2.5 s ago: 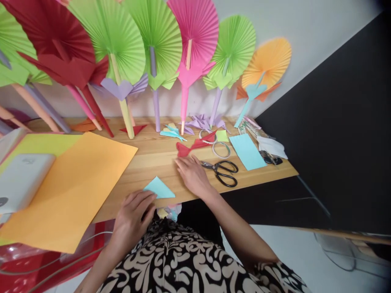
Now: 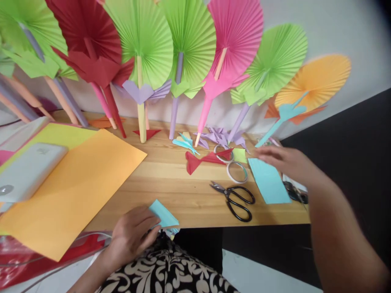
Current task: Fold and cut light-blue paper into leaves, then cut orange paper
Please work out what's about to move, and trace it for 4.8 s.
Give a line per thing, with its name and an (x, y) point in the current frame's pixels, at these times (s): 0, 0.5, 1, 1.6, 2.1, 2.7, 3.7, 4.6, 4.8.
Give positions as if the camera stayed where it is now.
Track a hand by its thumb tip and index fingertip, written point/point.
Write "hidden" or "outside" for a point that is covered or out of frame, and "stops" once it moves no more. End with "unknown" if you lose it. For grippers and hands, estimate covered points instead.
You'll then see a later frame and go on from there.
purple folded paper piece: (239, 141) (240, 139) (273, 126) (251, 146) (247, 140) hidden hidden (252, 148) (254, 150)

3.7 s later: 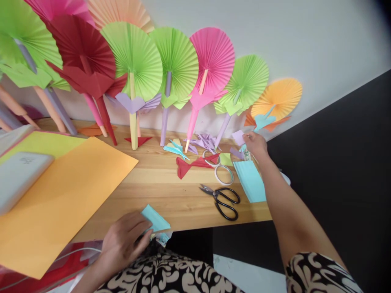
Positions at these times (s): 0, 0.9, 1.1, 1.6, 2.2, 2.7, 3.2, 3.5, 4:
left hand: (148, 228)/(153, 227) (149, 227)/(153, 227) (149, 227)/(152, 226) (149, 227)/(153, 226) (150, 227)/(153, 227) (151, 227)/(152, 228) (149, 231)/(149, 236) stops

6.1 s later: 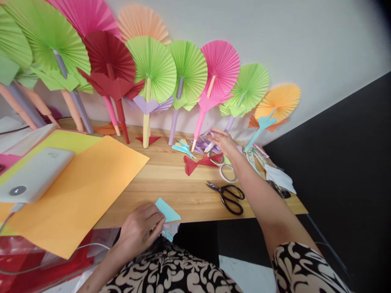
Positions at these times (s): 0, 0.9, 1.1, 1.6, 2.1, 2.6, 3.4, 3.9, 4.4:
lilac folded paper strip: (211, 136) (198, 165) (182, 174) (179, 173) (179, 173) (174, 172) (178, 177) (180, 181) (213, 149)
small white crumpled wad: (208, 147) (208, 147) (208, 147) (208, 147) (208, 147) (208, 147) (208, 147) (208, 147) (215, 141)
left hand: (163, 217)/(163, 222) (165, 213)/(169, 212) (172, 184)/(174, 177) (179, 175)/(172, 180) (182, 176)/(175, 181) (174, 170)/(169, 176) (177, 176)/(172, 182) (180, 180)/(176, 187) (172, 195)/(170, 203)
right hand: (212, 133)/(211, 130) (203, 162)/(201, 150) (187, 172)/(185, 157) (182, 175)/(181, 163) (180, 180)/(176, 165) (190, 174)/(185, 169) (192, 171)/(187, 171) (188, 179)/(185, 171) (220, 150)/(219, 145)

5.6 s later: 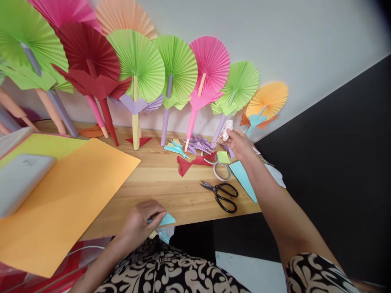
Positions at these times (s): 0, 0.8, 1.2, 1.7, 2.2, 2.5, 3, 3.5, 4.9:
light-blue paper triangle: (166, 219) (168, 220) (152, 218) (155, 217) (160, 211) stops
small white crumpled wad: (227, 130) (226, 150) (225, 159) stops
left hand: (165, 210)/(163, 219) (165, 213)/(166, 217) (146, 231)/(150, 224) (145, 230)/(149, 228) (150, 223)/(152, 217) (152, 219)/(155, 216) (154, 221)/(155, 221) (155, 221)/(156, 222) (146, 225)/(150, 223)

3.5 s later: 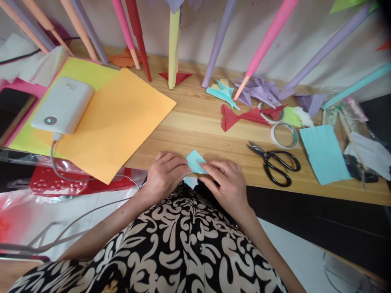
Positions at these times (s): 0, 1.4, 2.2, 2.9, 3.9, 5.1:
light-blue paper triangle: (196, 162) (197, 163) (192, 169) (195, 165) stops
left hand: (190, 170)/(191, 171) (180, 171)/(184, 170) (178, 177)/(181, 179) (184, 171)/(188, 174) (183, 171)/(181, 174) (175, 166)/(171, 171)
right hand: (201, 175)/(198, 166) (282, 137)/(288, 122) (203, 179)/(200, 179) (205, 176)/(204, 177) (208, 176)/(209, 176) (209, 173)/(213, 173)

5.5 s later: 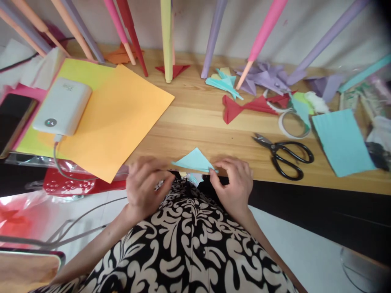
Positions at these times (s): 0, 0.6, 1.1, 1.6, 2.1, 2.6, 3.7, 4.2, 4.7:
light-blue paper triangle: (195, 161) (196, 159) (197, 159) (196, 159) (194, 164) (196, 169) stops
left hand: (173, 175)/(174, 177) (195, 189)/(207, 184) (196, 186)/(206, 182) (186, 183)/(196, 178) (181, 176)/(185, 173) (188, 174)/(189, 173) (190, 156)/(196, 159) (189, 156)/(197, 160) (191, 161)/(194, 164)
right hand: (213, 168)/(215, 166) (213, 168)/(214, 165) (229, 174)/(224, 170) (211, 178)/(203, 171) (205, 175)/(202, 176) (209, 178)/(205, 177) (210, 159)/(205, 160) (214, 160)/(204, 160) (213, 164)/(203, 161)

